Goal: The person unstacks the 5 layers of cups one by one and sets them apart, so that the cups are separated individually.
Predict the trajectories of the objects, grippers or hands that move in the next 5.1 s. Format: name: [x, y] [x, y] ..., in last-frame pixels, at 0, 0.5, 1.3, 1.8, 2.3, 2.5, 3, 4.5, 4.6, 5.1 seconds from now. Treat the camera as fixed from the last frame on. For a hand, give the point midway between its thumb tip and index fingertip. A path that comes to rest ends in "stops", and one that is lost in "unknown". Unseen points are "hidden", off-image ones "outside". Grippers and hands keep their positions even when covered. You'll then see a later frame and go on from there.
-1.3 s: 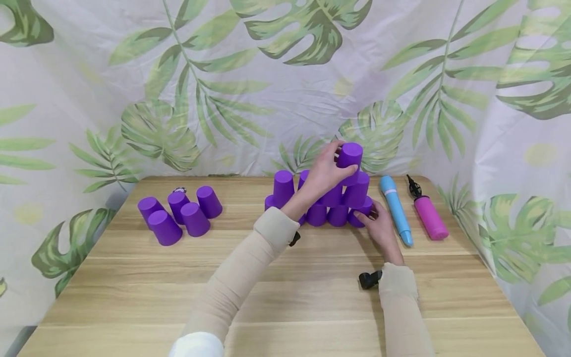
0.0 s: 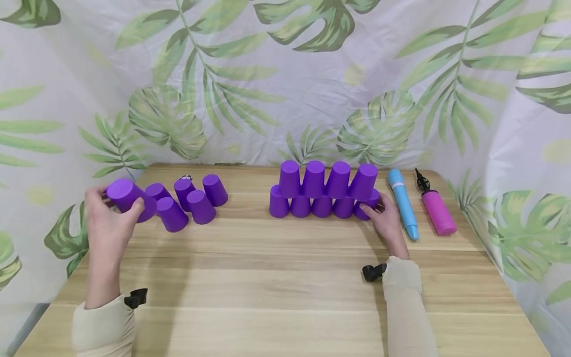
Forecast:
purple plastic cup: [131, 199] [135, 229] [148, 229] stops
purple plastic cup: [289, 178] [289, 178] [289, 178] [289, 178] [289, 178] [289, 178] [290, 180] [207, 212] [200, 217] [188, 228]
left hand: [118, 193] [121, 222] [131, 221] [175, 193] [248, 178] [265, 176] [281, 172] [195, 206] [187, 209] [175, 220]

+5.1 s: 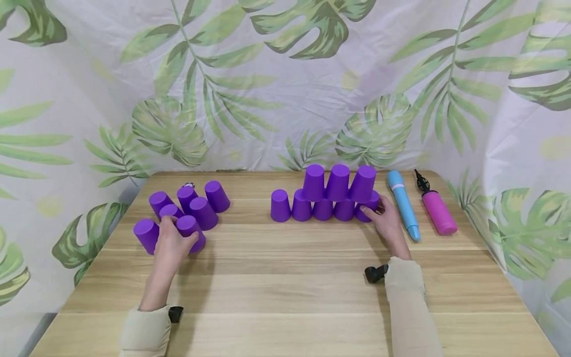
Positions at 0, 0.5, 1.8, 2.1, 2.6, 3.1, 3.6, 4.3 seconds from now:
purple plastic cup: [313, 183] [313, 183] [313, 183] [314, 183] [298, 178] [249, 180] [234, 201] [234, 206]
left hand: [178, 226] [174, 226] [303, 172] [304, 175] [287, 171] [238, 173] [223, 193] [221, 197]

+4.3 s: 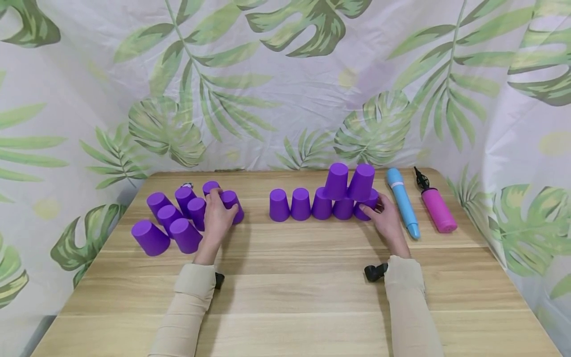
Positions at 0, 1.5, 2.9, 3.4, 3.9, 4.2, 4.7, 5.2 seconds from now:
purple plastic cup: [335, 181] [336, 181] [228, 197] [216, 216] [218, 225] stops
left hand: [219, 198] [327, 172] [218, 190] [203, 208] [205, 216] [205, 216] [207, 208] [311, 179]

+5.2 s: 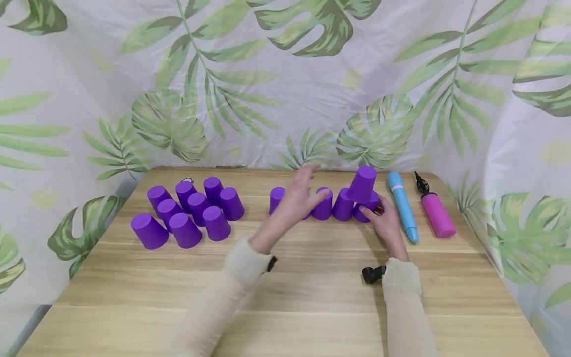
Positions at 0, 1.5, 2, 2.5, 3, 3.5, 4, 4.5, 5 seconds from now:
purple plastic cup: [362, 184] [332, 185] [234, 192] [157, 220] [152, 238] [159, 246] [158, 250] stops
left hand: [314, 178] [323, 179] [223, 186] [145, 210] [138, 229] [144, 236] [151, 219] [261, 195] [272, 192]

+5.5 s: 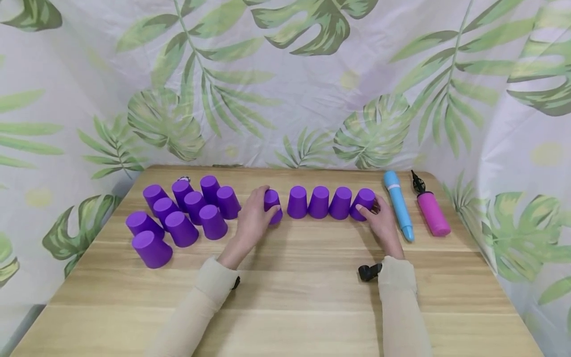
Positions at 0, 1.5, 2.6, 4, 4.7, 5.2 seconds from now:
purple plastic cup: [272, 206] [193, 244] stops
purple plastic cup: [297, 202] [297, 202] [297, 202] [223, 196] [92, 249] [116, 259]
left hand: [264, 196] [184, 231] [285, 190] [212, 187] [74, 236] [99, 246]

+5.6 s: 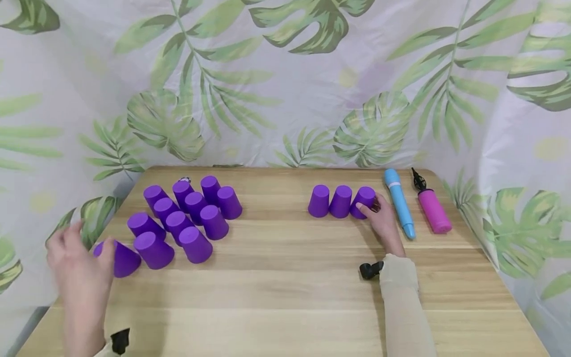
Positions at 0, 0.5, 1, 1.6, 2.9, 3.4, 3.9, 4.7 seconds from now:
purple plastic cup: [319, 200] [319, 200] [319, 200] [319, 201] [242, 216] stops
left hand: [94, 229] [219, 186] [305, 188] [310, 193] [231, 208] [232, 208] [237, 202] [333, 194]

